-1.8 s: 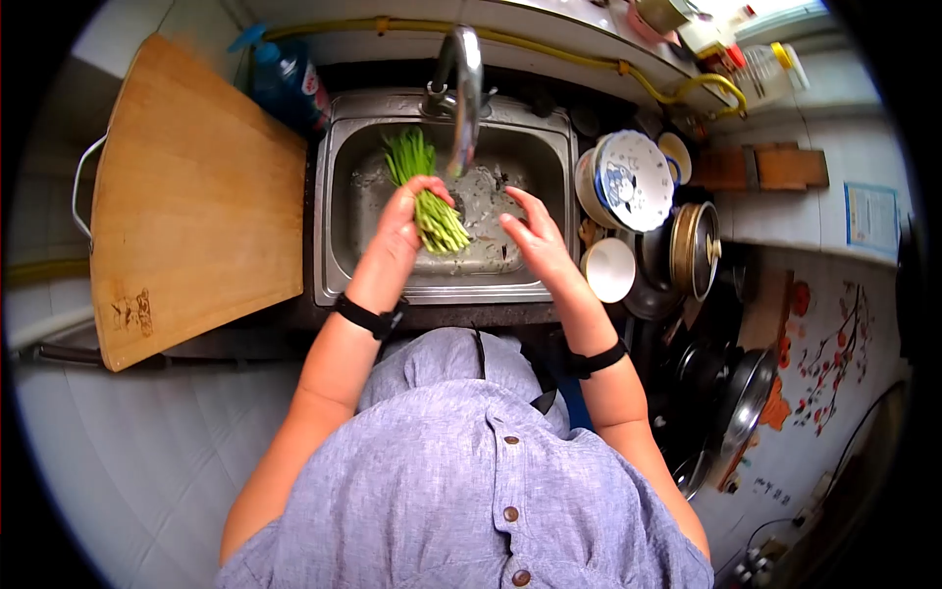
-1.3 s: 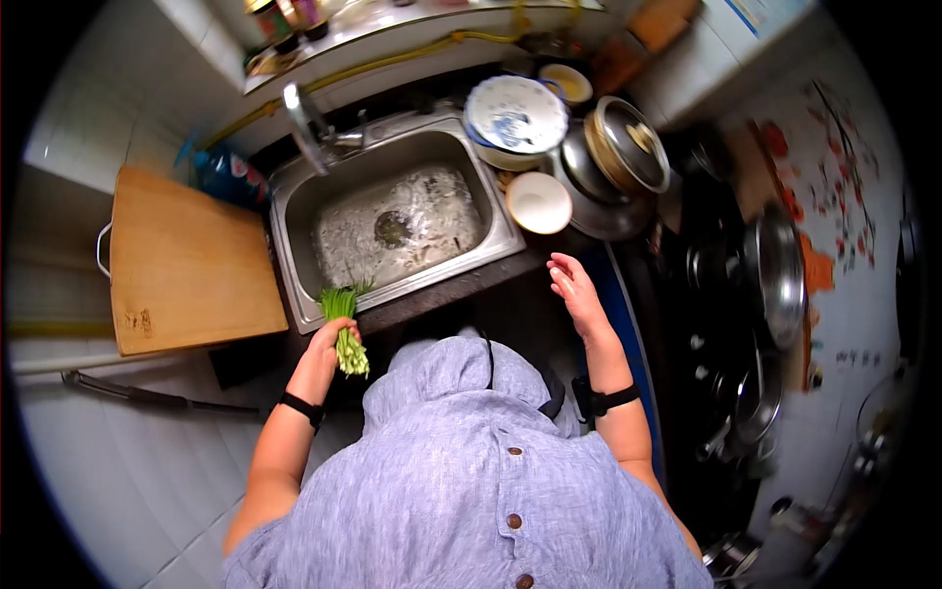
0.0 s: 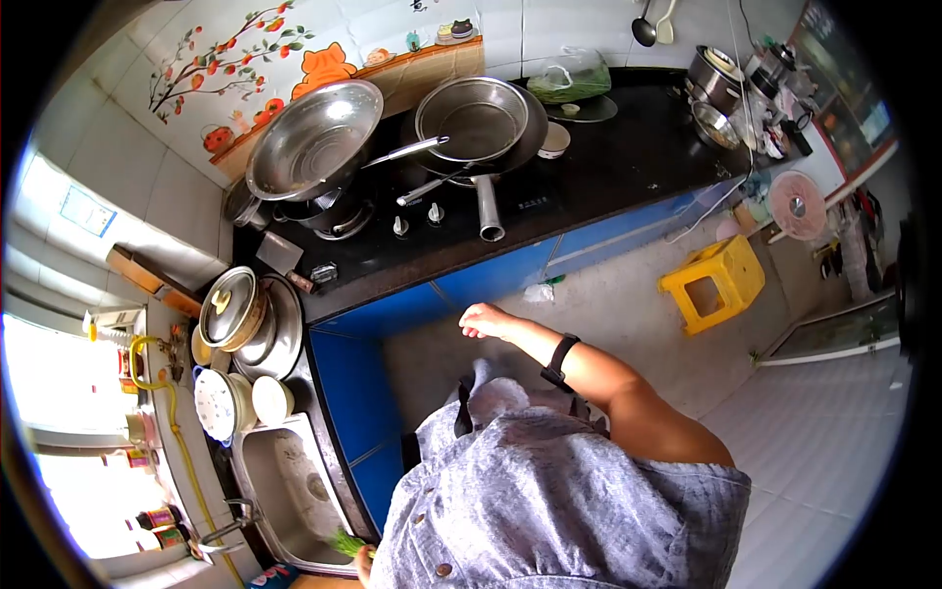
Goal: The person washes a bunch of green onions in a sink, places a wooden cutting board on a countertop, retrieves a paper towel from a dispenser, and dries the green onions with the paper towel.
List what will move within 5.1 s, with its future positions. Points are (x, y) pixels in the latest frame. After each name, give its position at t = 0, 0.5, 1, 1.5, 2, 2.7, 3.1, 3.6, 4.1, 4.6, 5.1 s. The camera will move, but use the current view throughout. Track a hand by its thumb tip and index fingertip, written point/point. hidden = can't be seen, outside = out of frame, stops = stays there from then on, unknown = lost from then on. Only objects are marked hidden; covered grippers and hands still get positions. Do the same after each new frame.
bunch of green onions: (350, 545) (337, 542) (266, 561) (284, 555) (352, 550) (426, 575) (519, 573) (529, 560) (550, 543) (613, 464) (673, 328)
wooden cutting board: (321, 583) (321, 583) (321, 583) (321, 583) (321, 583) (321, 583) hidden outside hidden outside (789, 424)
left hand: (350, 547)/(357, 545) (361, 553)/(359, 546) (289, 563)/(293, 558) (299, 559)/(303, 557) (372, 545)/(370, 548) (468, 574)/(448, 577) (540, 547)/(538, 553) (535, 533)/(539, 538) (545, 521)/(551, 528) (592, 447)/(605, 450) (646, 342)/(651, 326)
right hand: (462, 322)/(461, 326) (460, 324)/(461, 328) (461, 318)/(462, 321) (487, 322)/(489, 326) (475, 340)/(476, 343) (289, 567)/(293, 566) outside outside outside outside (783, 500)/(766, 525)

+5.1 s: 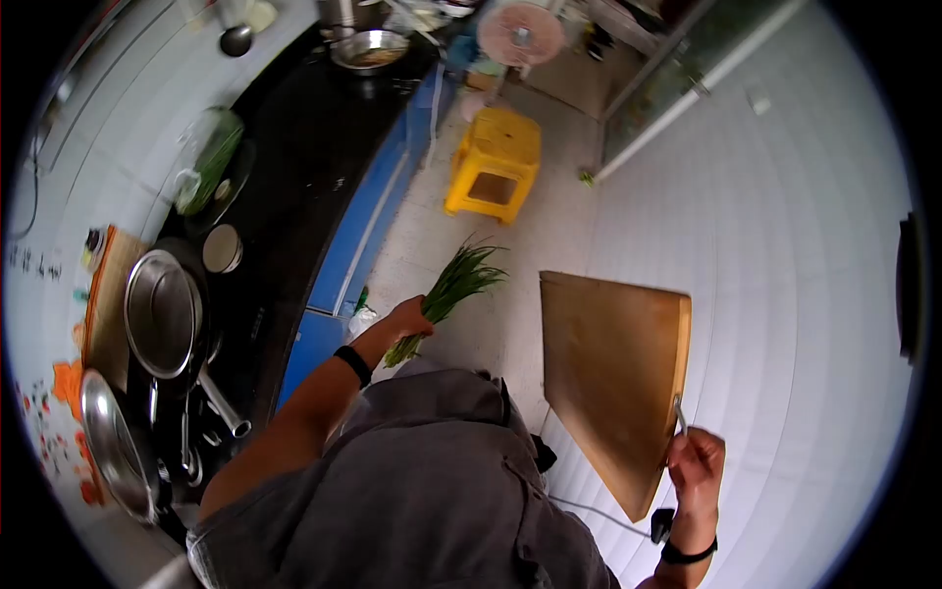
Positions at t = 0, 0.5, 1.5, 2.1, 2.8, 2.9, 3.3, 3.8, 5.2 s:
bunch of green onions: (447, 292) (353, 321) (369, 366) (380, 362) (371, 339) (368, 327) (386, 243) (452, 120) (303, 71)
wooden cutting board: (615, 375) (495, 89) (336, 156) (327, 146) (326, 131) stops
left hand: (432, 334)/(428, 307) (372, 357)/(354, 346) (394, 387)/(380, 390) (408, 385)/(392, 389) (381, 361)/(371, 363) (373, 349)/(364, 351) (388, 272)/(382, 274) (461, 159)/(453, 155) (324, 83)/(305, 87)
right hand: (679, 436)/(676, 466) outside (336, 215)/(342, 214) (288, 209)/(292, 212) (418, 164)/(420, 165) (489, 181)/(490, 182) (563, 264)/(567, 270) (620, 269)/(620, 273) (588, 203)/(589, 209)

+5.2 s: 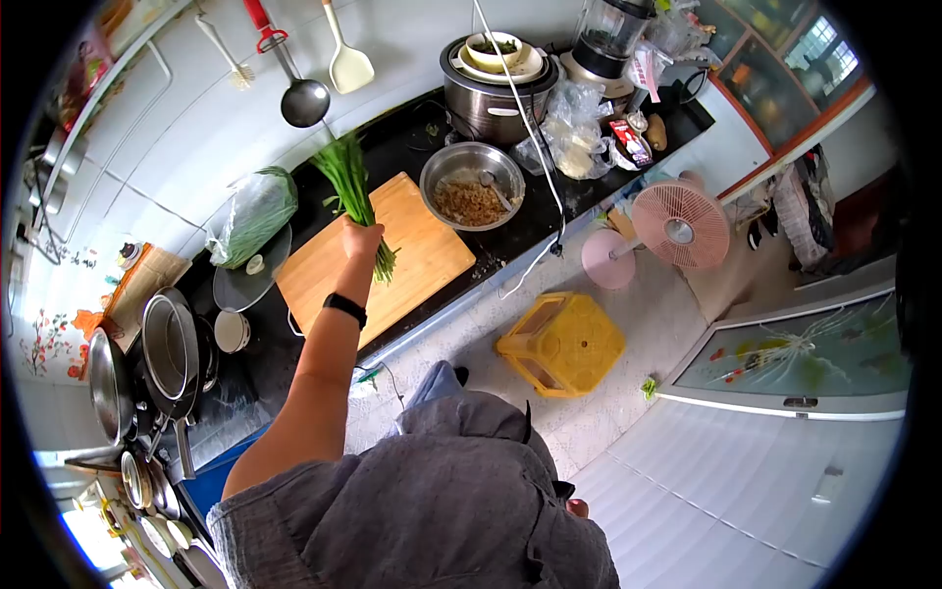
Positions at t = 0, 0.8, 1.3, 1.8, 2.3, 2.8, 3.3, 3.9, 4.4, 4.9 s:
bunch of green onions: (356, 200) (402, 230) (402, 230) (402, 230) (402, 230) hidden hidden hidden hidden hidden
left hand: (378, 227)/(358, 217) (479, 276)/(477, 277) (566, 403)/(563, 404) (608, 380)/(604, 382) (649, 329)/(645, 332) (726, 251)/(724, 252) (746, 221)/(746, 223) (777, 207)/(776, 210) (808, 241)/(807, 242) (826, 317)/(826, 318)
right hand: (566, 500)/(562, 505) (578, 515)/(574, 517) (647, 504)/(648, 502) (721, 397)/(717, 398) (768, 306)/(766, 300) (796, 270)/(794, 271) (807, 261)/(808, 262) (821, 289)/(819, 292) (823, 336)/(820, 338) (801, 357)/(800, 355)

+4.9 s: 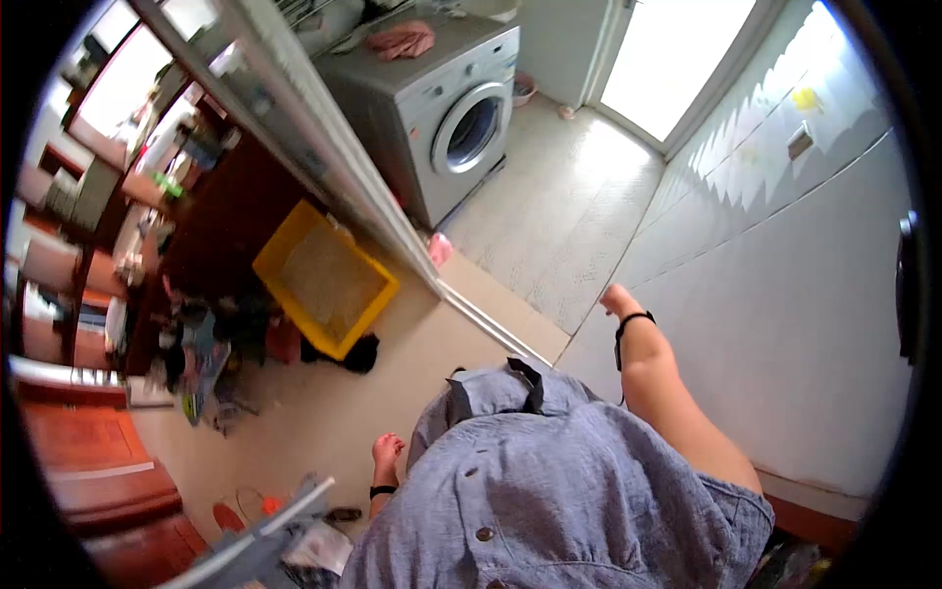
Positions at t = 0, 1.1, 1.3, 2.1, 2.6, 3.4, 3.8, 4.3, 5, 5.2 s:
white paper towel: hidden hidden hidden outside outside outside (514, 20) (535, 189) (597, 386) (588, 440)
left hand: (394, 436)/(396, 435) (475, 149)/(476, 150) (471, 144)/(465, 150) (465, 99)/(467, 101) (479, 70)/(483, 74) (562, 147)/(558, 156) (610, 190)/(610, 191) (555, 236)/(548, 247) (546, 386)/(533, 393) (546, 442)/(534, 448)
right hand: (598, 302)/(602, 305) (633, 106)/(632, 110) (622, 62)/(623, 65) outside outside outside (497, 30)/(485, 25) (545, 193)/(529, 194) (584, 363)/(608, 397) (575, 431)/(574, 446)

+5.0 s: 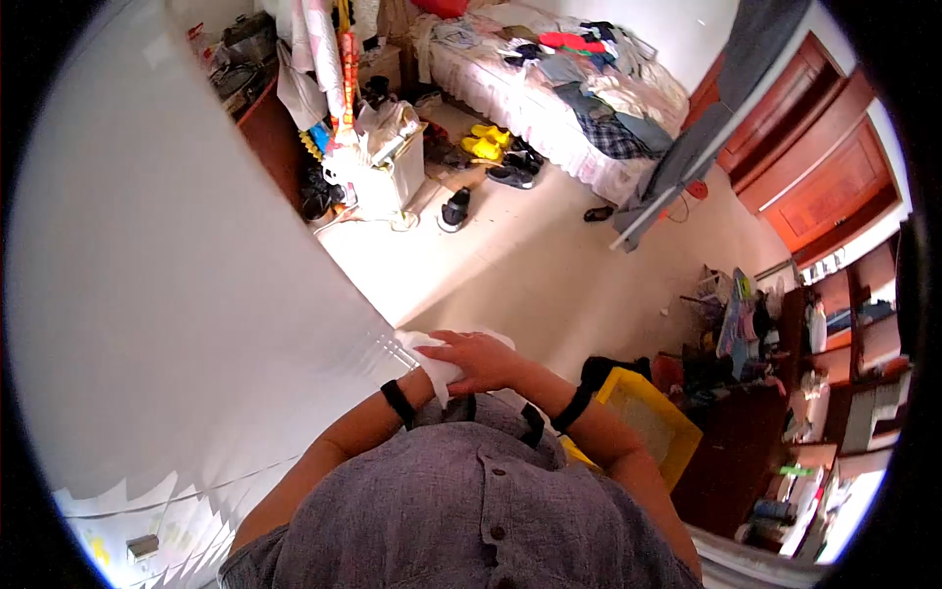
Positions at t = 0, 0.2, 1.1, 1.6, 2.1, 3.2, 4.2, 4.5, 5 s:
white paper towel: (437, 362) (443, 308) (399, 131) (271, 149) (205, 201) (85, 361) (81, 470) (76, 456) (71, 403)
left hand: (470, 362)/(479, 355) (471, 307)/(478, 301) (426, 150)/(425, 148) (266, 170)/(271, 165) (202, 239)/(205, 233) (101, 374)/(108, 380) (90, 480)/(93, 478) (96, 503)/(98, 502) (77, 468)/(78, 467)
right hand: (447, 385)/(423, 349) (452, 317)/(449, 302) (401, 128)/(399, 141) (268, 160)/(263, 172) (209, 232)/(214, 243) (86, 362)/(90, 373) (82, 455)/(85, 459) (73, 438)/(74, 442) (72, 396)/(74, 397)

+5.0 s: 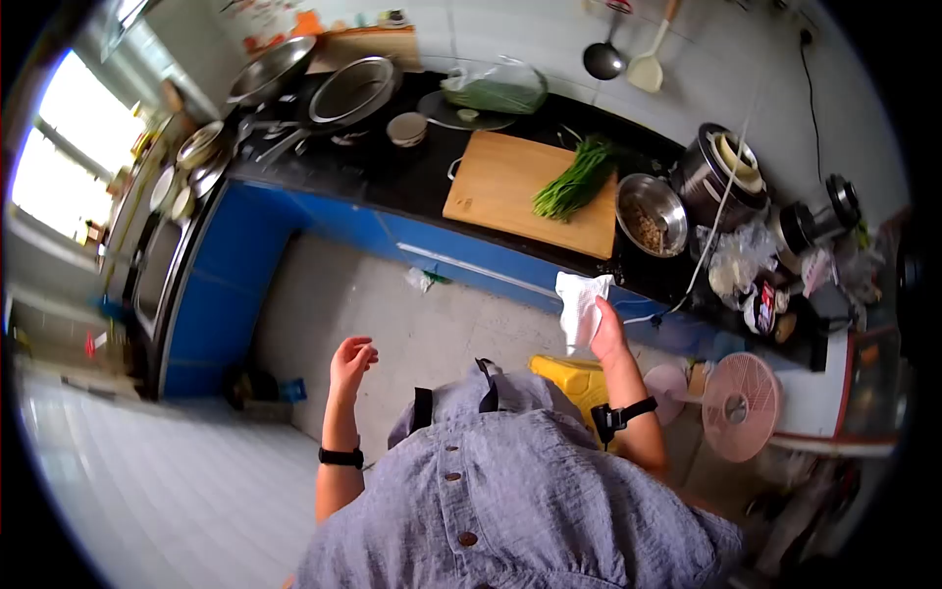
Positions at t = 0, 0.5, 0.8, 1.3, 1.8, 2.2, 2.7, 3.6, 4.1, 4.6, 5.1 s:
bunch of green onions: (574, 183) (574, 183) (586, 164) (576, 162) (565, 152) (546, 165) (539, 162) (525, 130) (520, 126) (472, 75) (557, 94)
white paper towel: (581, 308) (637, 362) (616, 409) (672, 365) (671, 220) (575, 133) (572, 128) (573, 109) (606, 105) (646, 90) (552, 109)
left hand: (370, 348)/(371, 341) (552, 185)/(527, 151) (578, 209)/(572, 166) (547, 182)/(549, 162) (548, 165)/(560, 173) (544, 165)/(554, 172) (536, 178)/(543, 175) (503, 146)/(527, 112) (473, 147)/(497, 116) (446, 122)/(456, 100) (546, 134)/(545, 99)
right hand: (597, 299)/(585, 295) (661, 378)/(655, 364) (645, 421)/(644, 411) (696, 379)/(691, 369) (664, 218)/(672, 212) (568, 157)/(556, 143) (546, 149)/(537, 134) (550, 116)/(551, 109) (583, 107)/(587, 106) (641, 98)/(648, 80) (568, 88)/(557, 88)

